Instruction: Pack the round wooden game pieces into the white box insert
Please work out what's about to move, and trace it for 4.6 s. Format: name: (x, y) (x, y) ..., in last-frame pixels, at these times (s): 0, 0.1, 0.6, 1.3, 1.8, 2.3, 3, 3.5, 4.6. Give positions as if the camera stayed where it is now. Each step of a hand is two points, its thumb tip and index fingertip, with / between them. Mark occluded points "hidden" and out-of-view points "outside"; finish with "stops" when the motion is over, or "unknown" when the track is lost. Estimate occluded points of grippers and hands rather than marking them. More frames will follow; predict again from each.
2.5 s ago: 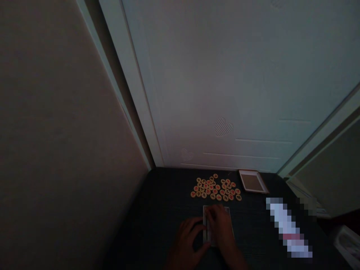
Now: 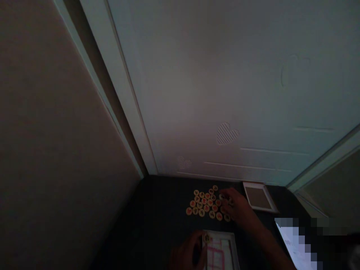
round wooden game piece: (221, 197) (223, 213) (223, 254) (208, 249) stops
round wooden game piece: hidden hidden (234, 204) (234, 204) (232, 204) (224, 232) (219, 237) (215, 241) (214, 239)
right hand: (224, 202)/(219, 196) (226, 219)/(221, 211) (224, 260)/(220, 249) (219, 257)/(211, 250) (232, 212)/(229, 212) (228, 238)/(225, 233) outside/(207, 263) (220, 250)/(217, 249) (244, 223)/(244, 222)

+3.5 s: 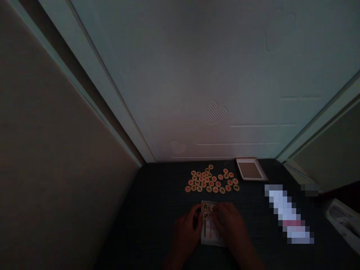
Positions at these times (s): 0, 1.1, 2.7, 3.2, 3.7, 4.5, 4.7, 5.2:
round wooden game piece: (236, 187) (237, 190) (205, 228) stops
round wooden game piece: (207, 170) (207, 170) (207, 170) (207, 170) (220, 210) (217, 207) stops
left hand: (201, 216)/(203, 207) (206, 215)/(202, 201) (199, 174)/(202, 171) (209, 170)/(206, 170) (221, 207)/(220, 206) (217, 210)/(220, 205) (209, 195)/(212, 190) (210, 191)/(212, 191)
right hand: (216, 215)/(214, 215) (237, 192)/(237, 191) unknown

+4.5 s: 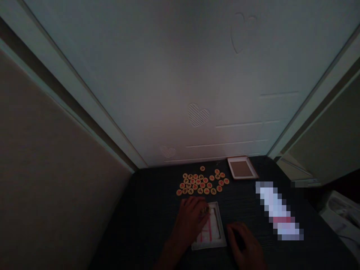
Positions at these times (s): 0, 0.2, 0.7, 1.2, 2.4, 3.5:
round wooden game piece: (200, 191) (200, 191) (200, 191) (200, 192) hidden (196, 243)
left hand: (206, 212)/(208, 207) (197, 197)/(200, 193) (200, 194)/(202, 193) (201, 199)/(202, 198) (196, 252)/(200, 249) (184, 197)/(187, 194)
right hand: (229, 231)/(226, 229) (229, 232)/(226, 229) (229, 231)/(226, 227) (230, 232)/(227, 228) (228, 233)/(228, 229) (212, 237)/(206, 231)

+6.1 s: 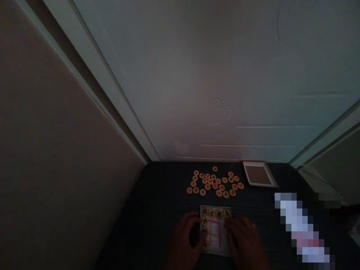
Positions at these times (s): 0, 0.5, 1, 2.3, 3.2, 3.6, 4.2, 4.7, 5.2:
round wooden game piece: (201, 175) (201, 175) (201, 175) (202, 175) (215, 226) (212, 221) stops
round wooden game piece: (231, 179) (231, 179) (231, 179) (231, 179) (231, 179) (231, 179) (230, 179) (229, 180) (226, 199)
left hand: (202, 231)/(203, 223) (201, 223)/(203, 217) (188, 189)/(189, 185) (203, 176)/(206, 175) (204, 229)/(201, 217) (203, 226)/(200, 216) (199, 222)/(200, 217) (200, 223)/(202, 220) (195, 218)/(197, 218)
right hand: (232, 232)/(224, 227) (229, 233)/(220, 228) (250, 231)/(245, 223) (258, 230)/(252, 226) (231, 247)/(220, 238) (226, 243)/(216, 232) (231, 181)/(229, 180) (229, 183)/(229, 181) (223, 239)/(219, 235)

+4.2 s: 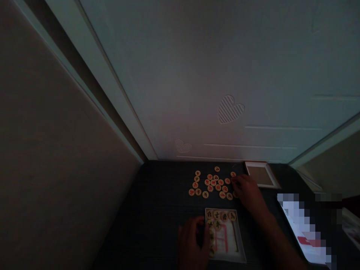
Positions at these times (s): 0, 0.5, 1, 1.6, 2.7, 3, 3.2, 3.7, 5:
round wooden game piece: (233, 180) (232, 181) (231, 202) (228, 237) stops
round wooden game piece: (217, 169) (217, 169) (217, 169) (217, 169) (217, 169) (217, 169) (217, 169) (217, 170) (225, 224)
left hand: (204, 226)/(204, 221) (205, 227)/(207, 225) (200, 224)/(201, 223) (208, 180)/(210, 178) (222, 244)/(223, 238) (217, 246)/(224, 240) (220, 247)/(226, 240) (200, 252)/(206, 250) (206, 243)/(206, 241)
right hand: (234, 182)/(232, 181) (234, 184)/(233, 182) (229, 244)/(225, 240) (254, 245)/(251, 238) (259, 245)/(257, 240) (261, 249)/(258, 244) (246, 220)/(243, 217) (217, 171)/(216, 172) (234, 243)/(229, 233)

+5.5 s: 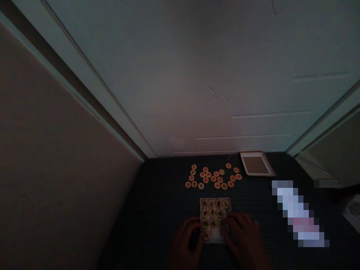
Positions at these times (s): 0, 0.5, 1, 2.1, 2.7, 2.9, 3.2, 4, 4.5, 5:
round wooden game piece: (201, 186) (201, 186) (201, 185) hidden hidden hidden hidden hidden (221, 234) (221, 234)
round wooden game piece: (194, 184) (194, 184) (194, 184) (194, 184) (195, 188) (197, 196) (195, 203) (204, 219) (212, 234) (212, 234)
left hand: (202, 233)/(204, 228) (189, 191)/(190, 184) (199, 190)/(203, 187) (194, 222)/(200, 219) (193, 194)/(198, 190) (195, 203)/(199, 200) (193, 206)/(196, 204) (215, 246)/(218, 242) (198, 221)/(203, 218) (193, 177)/(191, 172)
right hand: (226, 228)/(223, 224) (252, 239)/(250, 230) (255, 238)/(252, 231) (222, 238)/(214, 232) (221, 234)/(214, 233) (223, 233)/(215, 230) (217, 229)/(214, 227) (229, 234)/(221, 227) (233, 226)/(224, 223) (233, 216)/(227, 214)

